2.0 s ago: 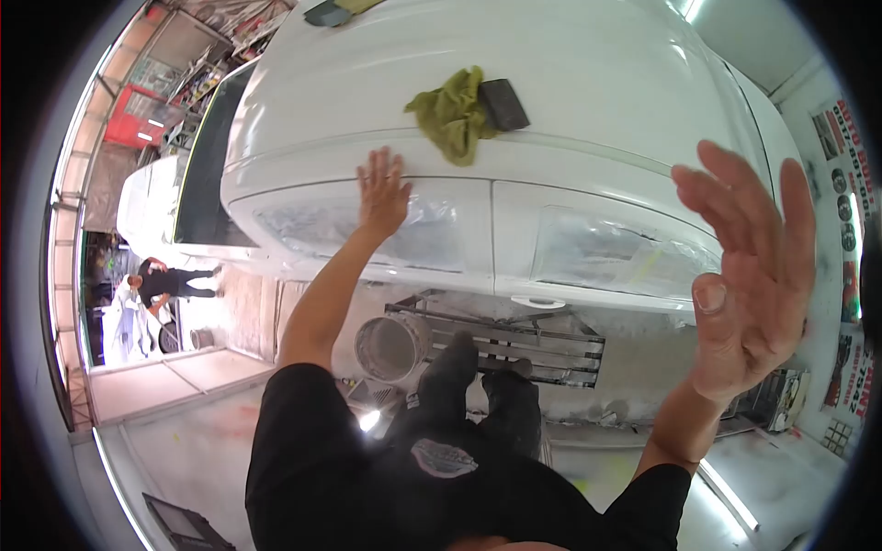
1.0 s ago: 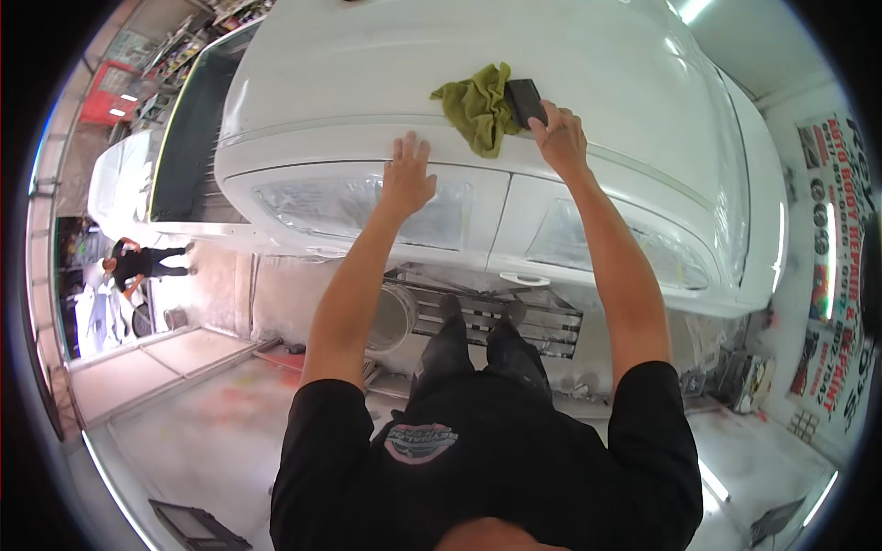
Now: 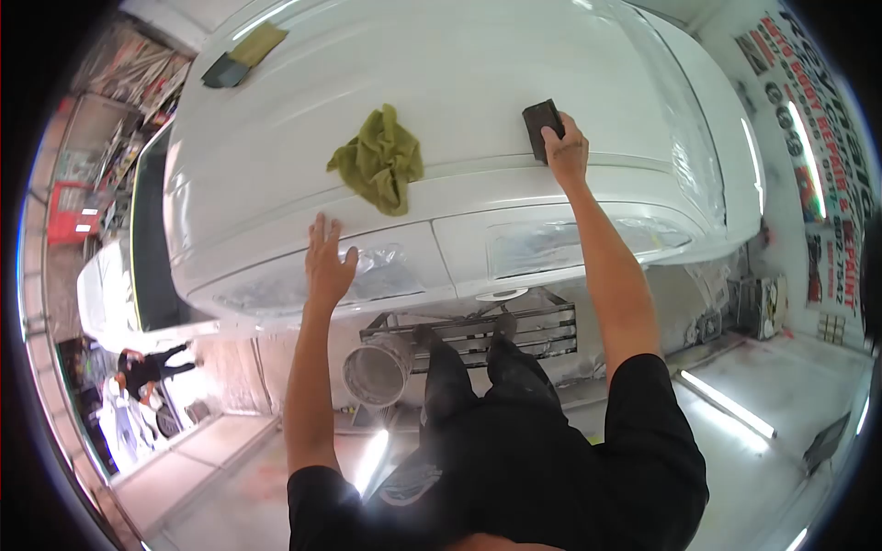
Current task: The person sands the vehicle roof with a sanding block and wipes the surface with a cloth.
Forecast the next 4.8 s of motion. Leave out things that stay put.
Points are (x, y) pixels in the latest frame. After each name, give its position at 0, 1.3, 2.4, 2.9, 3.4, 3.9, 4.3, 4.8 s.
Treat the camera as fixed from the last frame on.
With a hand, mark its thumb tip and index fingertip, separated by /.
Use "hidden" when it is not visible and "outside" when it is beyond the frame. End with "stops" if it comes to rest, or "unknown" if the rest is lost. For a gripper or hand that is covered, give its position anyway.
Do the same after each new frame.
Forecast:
black sanding block: (544, 129) (552, 130) (545, 125) (486, 122) (660, 105) (662, 101) (572, 55) (622, 86)
grey sandpaper sheet: (544, 129) (553, 130) (547, 126) (482, 129) (494, 139) stops
left hand: (350, 251)/(334, 222) (395, 160)/(391, 133) (399, 152)/(391, 129) (400, 156)/(395, 131) (398, 168)/(401, 132) (401, 172)/(400, 134) (403, 173)/(400, 140) (392, 167)/(390, 148)
right hand: (545, 126)/(554, 112) (560, 145)/(570, 129) (554, 146)/(565, 130) (502, 132)/(507, 130) (656, 103)/(661, 107) (657, 100)/(665, 101) (564, 58)/(576, 59) (358, 98)/(364, 99)

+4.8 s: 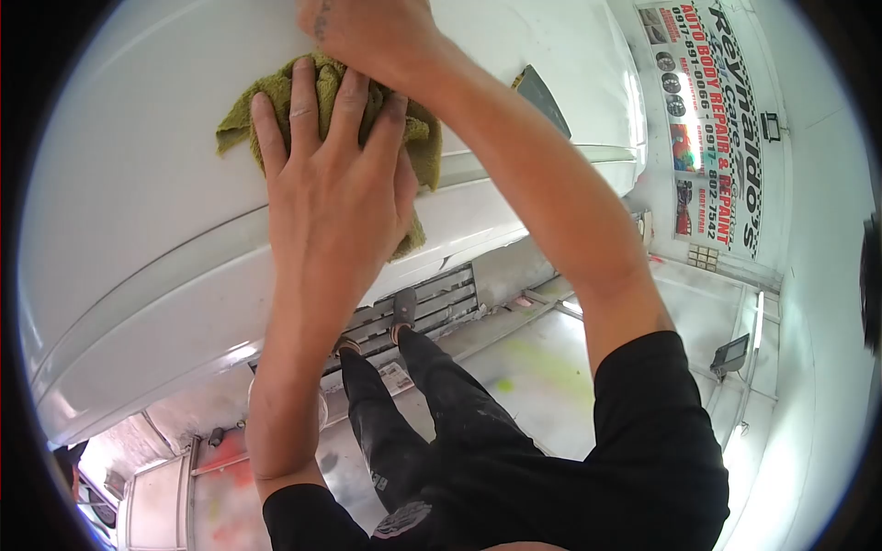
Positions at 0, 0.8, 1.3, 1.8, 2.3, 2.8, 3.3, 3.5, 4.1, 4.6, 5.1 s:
olive green cloth: (338, 127) (176, 215) (185, 200) (188, 199) (188, 225) (179, 206) (164, 210) (156, 204) hidden hidden (53, 320)
black sanding block: (622, 66) (644, 120) (541, 1) (386, 11) (648, 119) (620, 101) (527, 7) outside (301, 34) (310, 36) (309, 30)
left hand: (393, 150)/(392, 104) (200, 234)/(184, 173) (219, 229)/(200, 170) (218, 221)/(196, 181) (207, 234)/(192, 193) (201, 225)/(193, 184) (210, 228)/(184, 198) (199, 223)/(178, 190) unknown
right hand: outside (639, 118)/(645, 121) (536, 4)/(548, 4) (355, 14)/(367, 2) (645, 115)/(646, 111) (615, 102)/(621, 105) (521, 20)/(531, 12) (477, 7)/outside (318, 63)/(308, 16) (317, 58)/(323, 13) (317, 59)/(319, 14)

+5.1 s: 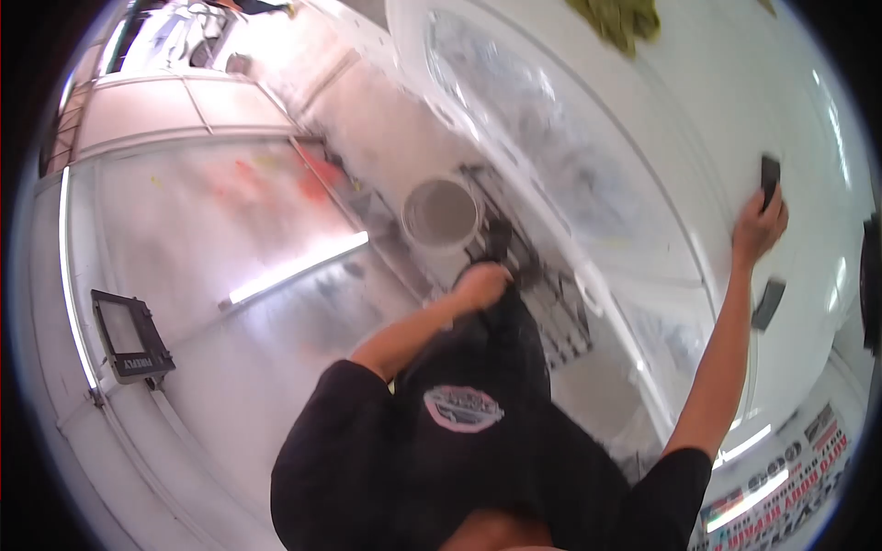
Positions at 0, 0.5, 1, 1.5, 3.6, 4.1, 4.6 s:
black sanding block: (769, 182) (767, 183) (770, 185) (580, 51) hidden hidden outside
left hand: (502, 283)/(507, 282) (467, 268)/(469, 266) (695, 139)/(695, 134) (591, 46)/(580, 41) unknown
right hand: (760, 192)/(775, 183) (759, 192)/(772, 180) (767, 197)/(783, 189) (724, 190)/(738, 166) unknown

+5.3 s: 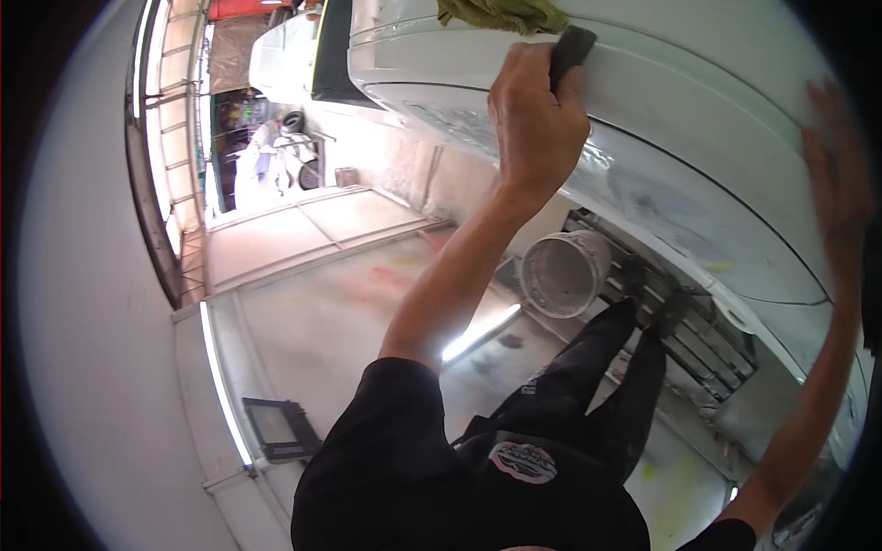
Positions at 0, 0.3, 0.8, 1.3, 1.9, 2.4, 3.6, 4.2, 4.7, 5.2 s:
black sanding block: (569, 58) (606, 89) (661, 112) (692, 155) (660, 164) (768, 143) (592, 143) (584, 134) (565, 148) (553, 189)
grey sandpaper sheet: hidden hidden hidden hidden (662, 142) (559, 87) (543, 126) (542, 130) (536, 148) (531, 190)
left hand: (575, 74)/(564, 63) (596, 74)/(592, 52) (660, 103)/(635, 66) (693, 146)/(709, 127) (621, 114)/(644, 93) (555, 102)/(550, 88) (561, 144)/(569, 94) (572, 161)/(565, 109) (552, 181)/(567, 124) (534, 184)/(540, 153)

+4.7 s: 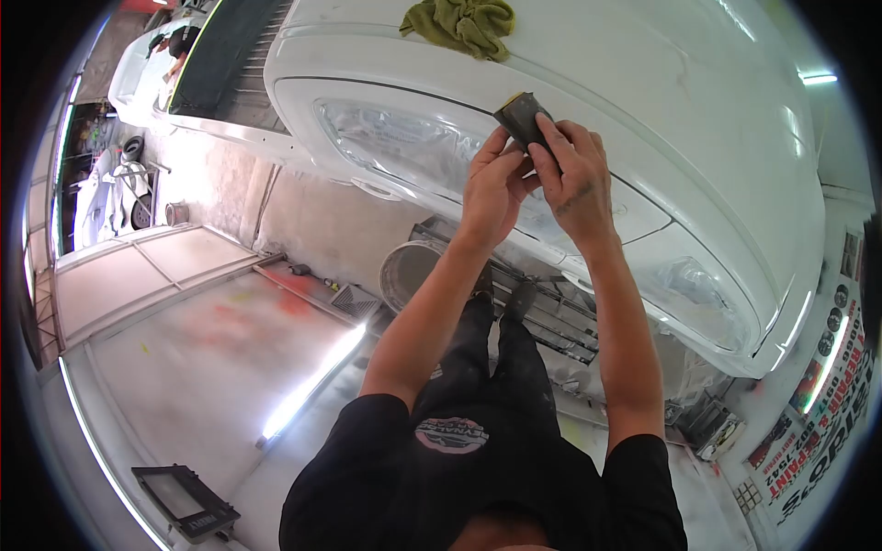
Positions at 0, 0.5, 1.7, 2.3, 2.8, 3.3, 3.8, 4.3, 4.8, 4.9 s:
olive green cloth: (462, 23) (462, 23) (453, 13) (463, 19) (563, 35) stops
black sanding block: (529, 129) (510, 156) (385, 125) (369, 79) (330, 78) (396, 90) (452, 100) (463, 104) (448, 100) (432, 95)
grey sandpaper sheet: (525, 124) (507, 152) (385, 125) (369, 79) (330, 78) (396, 90) (452, 100) (463, 104) (448, 100) (432, 95)
left hand: (520, 148)/(526, 118) (500, 152)/(491, 136) (394, 117)/(375, 113) (388, 79)/(366, 73) (348, 69)/(341, 74) (413, 89)/(395, 86) (461, 102)/(438, 95) (473, 105)/(450, 97) (459, 102)/(437, 99) (444, 97)/(423, 93)
right hand: (534, 152)/(545, 119) (521, 182)/(515, 145) (431, 48)/(429, 15) (471, 28)/(469, 13) (582, 55)/(565, 25) stops

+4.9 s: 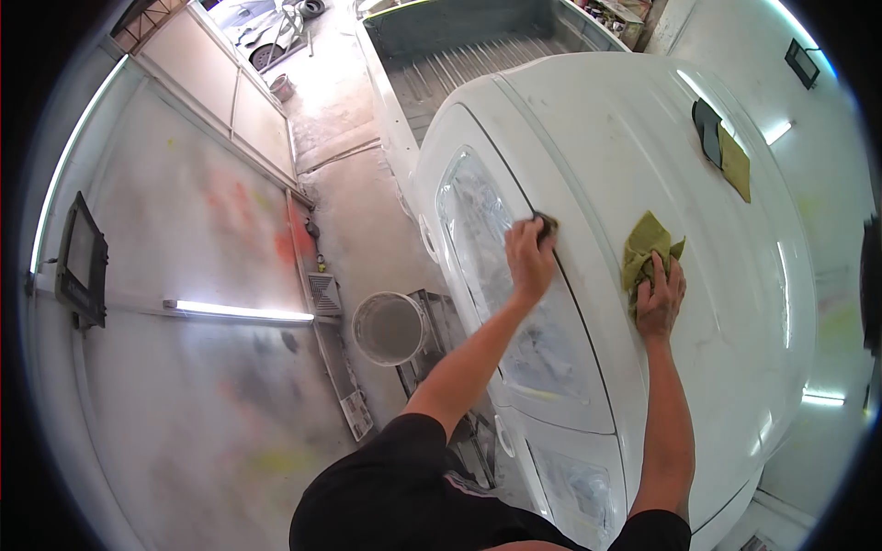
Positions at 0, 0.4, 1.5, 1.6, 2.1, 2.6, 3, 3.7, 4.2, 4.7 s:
black sanding block: (543, 227) (548, 246) (547, 241) (515, 184) (505, 166) (509, 174) (513, 181) (493, 144) (499, 157) (514, 201)
grey sandpaper sheet: (543, 227) (548, 246) (547, 241) (515, 184) (505, 166) (509, 174) (513, 181) (493, 144) (499, 157) (514, 201)
left hand: (548, 235)/(539, 221) (553, 251)/(543, 235) (547, 237)/(539, 224) (526, 193)/(516, 184) (516, 173)/(508, 173) (507, 160)/(501, 159) (517, 190)/(513, 180) (501, 150)/(495, 149) (510, 165)/(502, 161) (529, 206)/(524, 205)

